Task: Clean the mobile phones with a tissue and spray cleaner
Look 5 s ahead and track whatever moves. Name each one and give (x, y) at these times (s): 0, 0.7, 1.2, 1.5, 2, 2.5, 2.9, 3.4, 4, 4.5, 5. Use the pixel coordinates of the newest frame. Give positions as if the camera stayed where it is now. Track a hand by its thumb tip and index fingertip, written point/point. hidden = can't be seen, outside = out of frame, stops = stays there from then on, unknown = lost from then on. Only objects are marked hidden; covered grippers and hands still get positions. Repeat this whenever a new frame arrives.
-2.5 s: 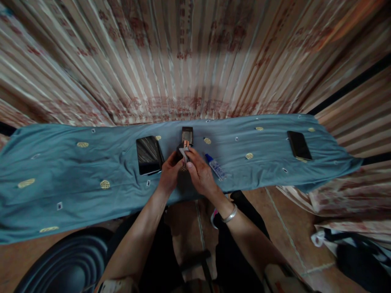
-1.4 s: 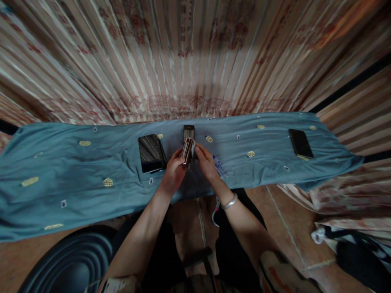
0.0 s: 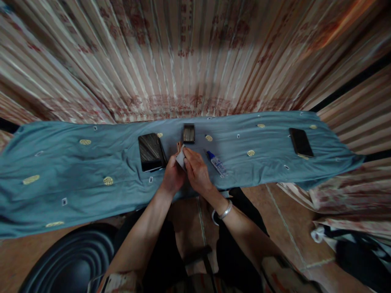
small dark phone with rose-gold edges: (179, 150) (180, 151) (185, 154) (190, 155) (189, 156) (184, 155) (192, 161) (193, 160) (196, 161) (194, 161) (192, 155)
white tissue: (181, 158) (185, 158) (187, 152) (191, 150) (190, 151) (187, 154) (190, 151) (193, 152) (196, 149) (200, 153) (197, 151)
left hand: (180, 152)/(184, 151) (179, 150)/(182, 149) (188, 155)/(191, 146) (192, 157)/(194, 147) (192, 157)/(193, 145) (189, 156)/(190, 146) (194, 159)/(195, 148) (199, 164)/(195, 148) (204, 174)/(186, 144) (203, 174)/(182, 144) (194, 163)/(189, 144)
right hand: (184, 160)/(178, 147) (188, 161)/(182, 150) (192, 155)/(184, 145) (194, 151)/(187, 141) (194, 154)/(186, 143) (191, 157)/(183, 148) (194, 154)/(186, 146) (196, 153)/(189, 144) (202, 143)/(191, 149) (204, 144)/(194, 151) (197, 148)/(188, 147)

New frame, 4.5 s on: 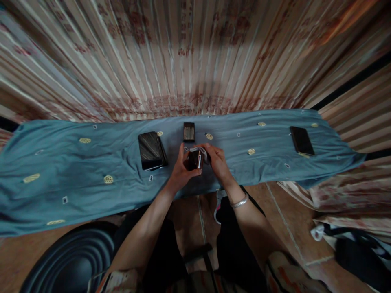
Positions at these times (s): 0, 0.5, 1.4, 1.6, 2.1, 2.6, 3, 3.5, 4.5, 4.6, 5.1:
small dark phone with rose-gold edges: (194, 160) (192, 154) (191, 154) (186, 151) (189, 152) (178, 149) (182, 151) (198, 143) (193, 162) stops
white tissue: (200, 151) (198, 150) (195, 149) (189, 152) (193, 151) (186, 156) (193, 155) (212, 150) (206, 151) (203, 152) (190, 152)
left hand: (203, 172)/(182, 143) (195, 161)/(189, 143) (195, 158)/(196, 146) (188, 155)/(189, 144) (191, 156)/(192, 145) (177, 149)/(179, 150) (177, 148)/(183, 149) (171, 145)/(186, 151) (181, 155)/(196, 153) (180, 156)/(194, 153) (186, 158)/(193, 150)
right hand: (205, 142)/(194, 150) (198, 146)/(189, 145) (197, 153)/(191, 141) (193, 158)/(185, 145) (195, 153)/(188, 143) (184, 164)/(182, 149) (190, 160)/(187, 148) (209, 145)/(203, 147) (199, 152)/(195, 151) (198, 153)/(193, 149) (193, 159)/(188, 143)

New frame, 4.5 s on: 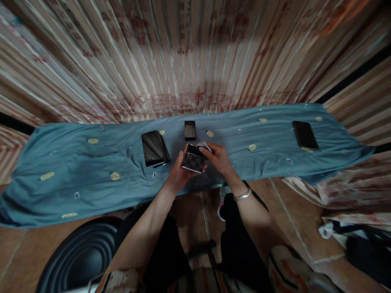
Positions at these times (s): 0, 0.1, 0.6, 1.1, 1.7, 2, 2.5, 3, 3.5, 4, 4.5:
small dark phone with rose-gold edges: (194, 159) (193, 158) (191, 160) (187, 155) (186, 152) (188, 152) (180, 150) (184, 154) (184, 154) (174, 151) (175, 152)
white tissue: (206, 147) (203, 148) (190, 148) (183, 150) (191, 148) (189, 148) (186, 151) (187, 151) (181, 155) (179, 156) (182, 158)
left hand: (182, 152)/(197, 150) (182, 152)/(195, 150) (187, 155)/(194, 147) (178, 151)/(186, 140) (178, 149)/(186, 140) (181, 150)/(188, 140) (171, 147)/(182, 140) (177, 153)/(185, 144) (173, 152)/(180, 142) (165, 149)/(176, 139) (165, 150)/(177, 141)
right hand: (199, 148)/(196, 148) (198, 149)/(194, 146) (193, 155)/(188, 140) (183, 168)/(180, 148) (188, 161)/(187, 144) (187, 163)/(183, 145) (186, 163)/(182, 148) (187, 163)/(182, 146) (179, 173)/(175, 152) (180, 172)/(177, 152) (187, 165)/(178, 155)

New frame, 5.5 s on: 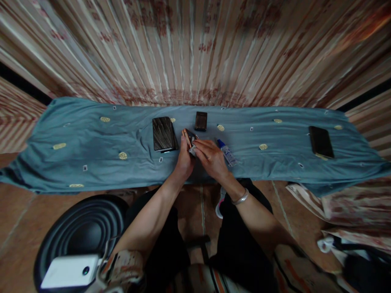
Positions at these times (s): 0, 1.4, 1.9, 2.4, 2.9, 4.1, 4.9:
small dark phone with rose-gold edges: (189, 140) (187, 139) (187, 139) (188, 138) hidden (203, 145) (210, 148)
white tissue: (193, 146) (192, 143) (194, 144) (190, 144) (193, 147) (211, 146) (218, 151)
right hand: (194, 150)/(187, 143) (191, 150)/(186, 140) (196, 149)/(192, 140) (192, 150)/(186, 141) (195, 149)/(189, 139) (209, 134)/(207, 134) (208, 135)/(208, 137)

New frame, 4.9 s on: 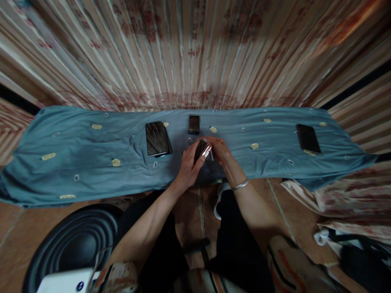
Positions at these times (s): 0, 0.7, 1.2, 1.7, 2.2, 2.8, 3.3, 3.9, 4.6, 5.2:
small dark phone with rose-gold edges: (203, 151) (188, 146) (182, 144) (181, 145) (183, 144) (183, 145) (181, 146) (180, 145) (182, 149) (183, 153)
white tissue: (211, 153) (199, 147) (194, 154) (189, 153) (187, 152) (187, 151) (187, 151) (189, 149) (195, 154) (196, 158)
left hand: (204, 155)/(202, 142) (179, 143)/(189, 140) (174, 140)/(183, 139) (175, 139)/(181, 138) (179, 141)/(184, 139) (179, 139)/(183, 140) (180, 142)/(181, 141) (178, 140)/(182, 142) (172, 141)/(180, 145) (180, 147)/(184, 152)
right hand: (201, 138)/(201, 140) (195, 140)/(194, 139) (194, 152)/(187, 149) (191, 156)/(186, 145) (188, 154)/(186, 146) (189, 153)/(185, 143) (190, 152)/(185, 143) (192, 152)/(187, 142) (195, 152)/(189, 146) (196, 157)/(190, 155)

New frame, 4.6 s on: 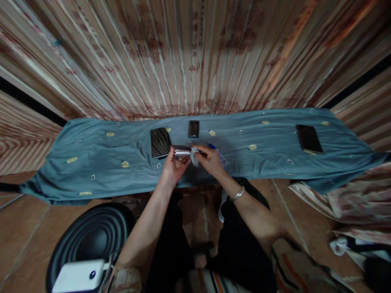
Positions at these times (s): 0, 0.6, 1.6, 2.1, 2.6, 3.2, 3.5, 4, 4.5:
white tissue: (194, 155) (195, 159) (186, 155) (178, 155) (179, 150) (186, 151) (183, 150) (188, 152) (189, 154)
left hand: (174, 144)/(181, 147) (181, 150)/(184, 154) stops
right hand: (195, 153)/(189, 148) (195, 158)/(190, 156) (188, 154)/(183, 151) (183, 159)/(178, 151) (185, 155)/(178, 146) (190, 155)/(182, 146) (189, 155)/(180, 146) (191, 156)/(184, 152) (192, 155)/(184, 153)

